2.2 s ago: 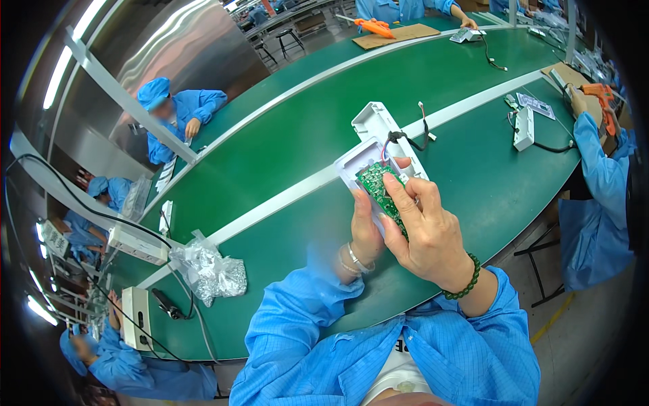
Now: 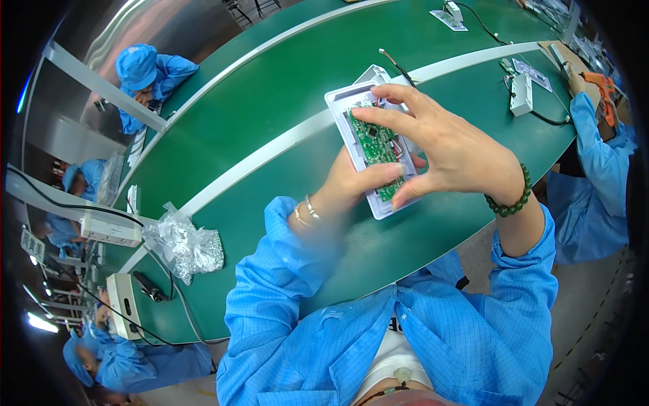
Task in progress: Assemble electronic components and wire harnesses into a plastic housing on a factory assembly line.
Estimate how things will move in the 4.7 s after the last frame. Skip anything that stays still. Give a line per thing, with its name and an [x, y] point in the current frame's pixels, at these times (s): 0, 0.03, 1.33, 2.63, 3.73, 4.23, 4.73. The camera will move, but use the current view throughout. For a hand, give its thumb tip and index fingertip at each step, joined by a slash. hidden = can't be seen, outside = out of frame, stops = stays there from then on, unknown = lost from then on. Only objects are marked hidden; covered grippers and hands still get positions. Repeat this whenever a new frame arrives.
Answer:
white plastic front panel: [371, 150] [371, 149] [350, 108] [354, 111] [374, 113] [369, 140] [367, 128]
green circuit board: [377, 148] [377, 148] [348, 115] [359, 114] [378, 130] [370, 146] [369, 133]
white housing with black cable: [377, 79] [377, 79] [353, 66] [331, 80] [349, 97] [317, 150] [317, 150]
left hand: [399, 168]/[401, 122] [401, 168]/[401, 121] [357, 126]/[351, 94] [358, 117]/[347, 94] [355, 121]/[331, 88] [368, 145]/[356, 137] [361, 134]/[361, 124]
right hand: [401, 196]/[363, 111] [401, 199]/[364, 113] [387, 132]/[393, 93] [395, 129]/[399, 90] [397, 120]/[393, 92] [380, 123]/[379, 104] [381, 112]/[377, 97]

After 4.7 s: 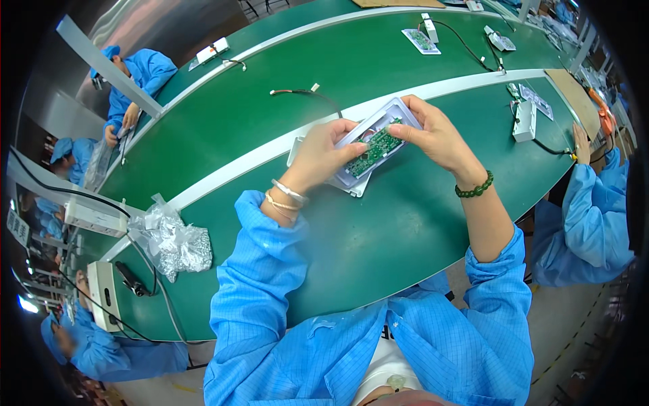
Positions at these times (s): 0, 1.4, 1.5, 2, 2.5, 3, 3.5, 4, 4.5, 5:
white housing with black cable: [429, 28] [429, 28] [429, 28] [408, 17] outside [297, 78] [381, 86] [361, 101] [413, 137] [425, 141]
white panel with circuit board: [420, 42] [420, 42] [420, 42] [420, 42] [360, 29] [252, 86] [336, 100] [345, 96] [398, 131] [416, 127]
left hand: [366, 149]/[366, 137] [344, 180]/[333, 145] [345, 181]/[335, 146] [358, 175]/[344, 142] [401, 137]/[392, 118] [258, 88]/[236, 51] [345, 86]/[356, 82] [349, 96]/[364, 83] [432, 178]/[419, 130] [439, 184]/[421, 141]
right hand: [391, 129]/[387, 112] [574, 89]/[571, 92] [560, 63]/[559, 71] [408, 30]/[411, 28] [422, 25]/[388, 20] [367, 114]/[360, 67] [368, 101]/[367, 54] [378, 102]/[363, 59] [519, 81]/[459, 87] [440, 47]/[416, 80]

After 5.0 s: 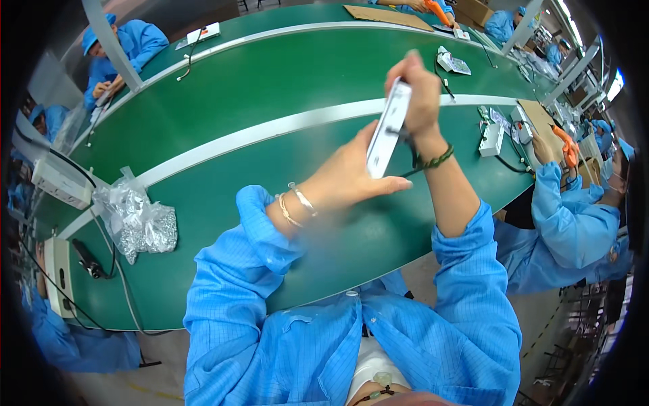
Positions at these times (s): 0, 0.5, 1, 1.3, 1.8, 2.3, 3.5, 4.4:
white housing with black cable: [390, 130] [388, 127] [383, 126] [296, 81] [242, 88] stops
white panel with circuit board: [382, 128] [368, 123] [311, 89] [287, 76] [237, 83] stops
white housing with black cable: [492, 140] [492, 140] [492, 140] [492, 140] [460, 158] [405, 169] stops
green circuit board: [484, 114] [484, 114] [484, 114] [471, 117] [432, 127] [430, 250] [430, 250] [439, 222]
white plastic front panel: [501, 121] [501, 121] [501, 121] [501, 121] [501, 121] [506, 132] [400, 141] [352, 166]
left hand: [398, 181]/[385, 143] [369, 165]/[352, 150] [352, 151]/[344, 140] [279, 81]/[274, 82] [357, 142]/[352, 114] [352, 171]/[345, 139] [379, 141]/[380, 137] [382, 204]/[409, 171]
right hand: [415, 60]/[388, 87] [403, 70]/[391, 85] [328, 107]/[346, 130] [474, 96]/[488, 95] [478, 155]/[466, 159] [495, 128]/[500, 129] [420, 167]/[419, 156] [460, 241]/[449, 218]

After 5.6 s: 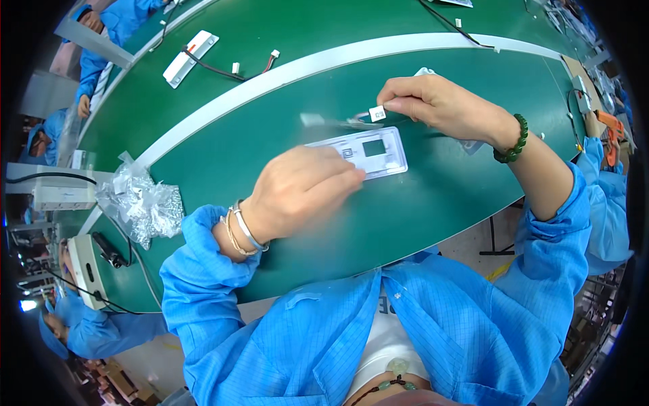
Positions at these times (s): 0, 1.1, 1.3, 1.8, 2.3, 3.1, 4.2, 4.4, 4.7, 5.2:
green circuit board: [340, 122] [317, 142] [317, 142] [317, 142] [317, 142] [317, 142] [341, 149] [362, 158] [392, 207] [403, 228]
white plastic front panel: [357, 156] [372, 147] [373, 147] [382, 145] [368, 160] [377, 152] [352, 161] [352, 169] [360, 170] [361, 170]
left hand: [341, 188]/[363, 156] [375, 162]/[381, 158] [382, 157]/[383, 158] [375, 156]/[384, 155] [373, 175]/[375, 171] [374, 165]/[376, 156] [330, 115]/[337, 96] [344, 144]/[353, 119] [349, 184]/[350, 135] [345, 200]/[336, 148]
right hand: [392, 99]/[387, 104] [414, 153]/[413, 152] [413, 153]/[413, 152] [416, 147]/[414, 149] [412, 170]/[396, 167] [398, 170]/[402, 160] [359, 141]/[343, 137] [388, 159]/[365, 150] [425, 214]/[395, 194] [424, 234]/[407, 205]

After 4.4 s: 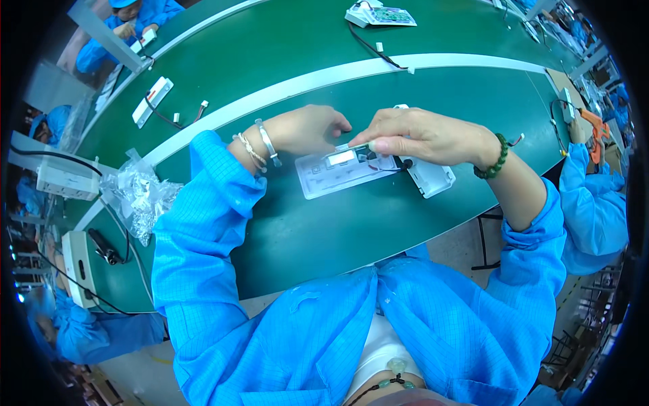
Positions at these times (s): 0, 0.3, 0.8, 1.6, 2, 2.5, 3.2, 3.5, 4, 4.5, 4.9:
green circuit board: [355, 153] [381, 193] [392, 216] [402, 136] [442, 97] [354, 166] [346, 168] stops
white plastic front panel: [346, 168] [352, 170] [353, 173] [369, 123] [372, 135] [344, 171] [344, 171] [344, 171] [344, 176] [343, 169] [341, 156]
left hand: [338, 148]/[346, 129] [343, 182]/[343, 141] [340, 199]/[331, 153] [392, 133]/[380, 92] [370, 104]/[395, 110] [370, 120]/[354, 119] [353, 150]/[352, 143] [348, 153]/[355, 146] [350, 154]/[355, 151] stops
right hand: [377, 149]/[357, 147] [410, 195]/[384, 183] [412, 221]/[395, 196] [411, 168]/[412, 131] [438, 132]/[442, 99] [369, 189]/[370, 155] [374, 131]/[373, 131] [374, 133]/[375, 134] [373, 144]/[372, 143] [371, 144]/[370, 145] [374, 152]/[372, 149]

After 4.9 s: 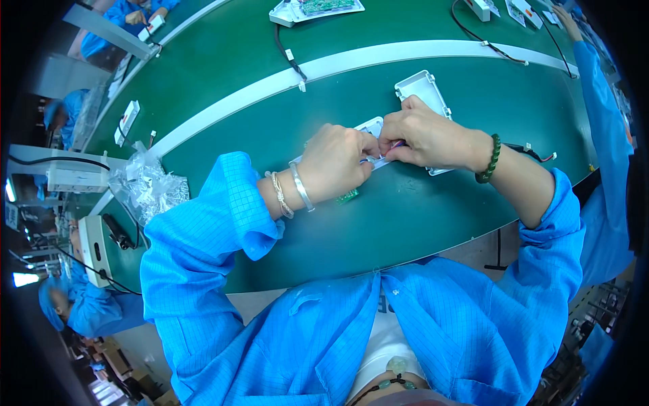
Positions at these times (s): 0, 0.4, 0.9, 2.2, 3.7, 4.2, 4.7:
white housing with black cable: [428, 116] [428, 116] [428, 116] [428, 116] [446, 135] [548, 133] [557, 150]
green circuit board: [347, 194] [347, 194] [347, 194] [347, 194] [347, 194] [480, 120] [497, 122]
white plastic front panel: [355, 157] [354, 151] [355, 144] [367, 143] [361, 168] [493, 132] [510, 133]
white housing with black cable: [284, 13] [284, 13] [284, 13] [284, 13] [240, 19] [264, 80] [301, 143]
white panel with circuit board: [329, 7] [329, 7] [329, 7] [329, 7] [262, 22] [313, 55] [343, 122]
left hand: [362, 164]/[371, 159] [363, 164]/[371, 156] [366, 159]/[370, 152] [370, 158]/[375, 154] [239, 48]/[214, 9] [263, 99]/[242, 24] [290, 210]/[248, 137]
right hand: [392, 160]/[390, 156] [393, 159]/[391, 154] [391, 147]/[391, 148] [406, 147]/[407, 142] [360, 185]/[331, 120] [509, 157]/[504, 107] [373, 93]/[396, 111]

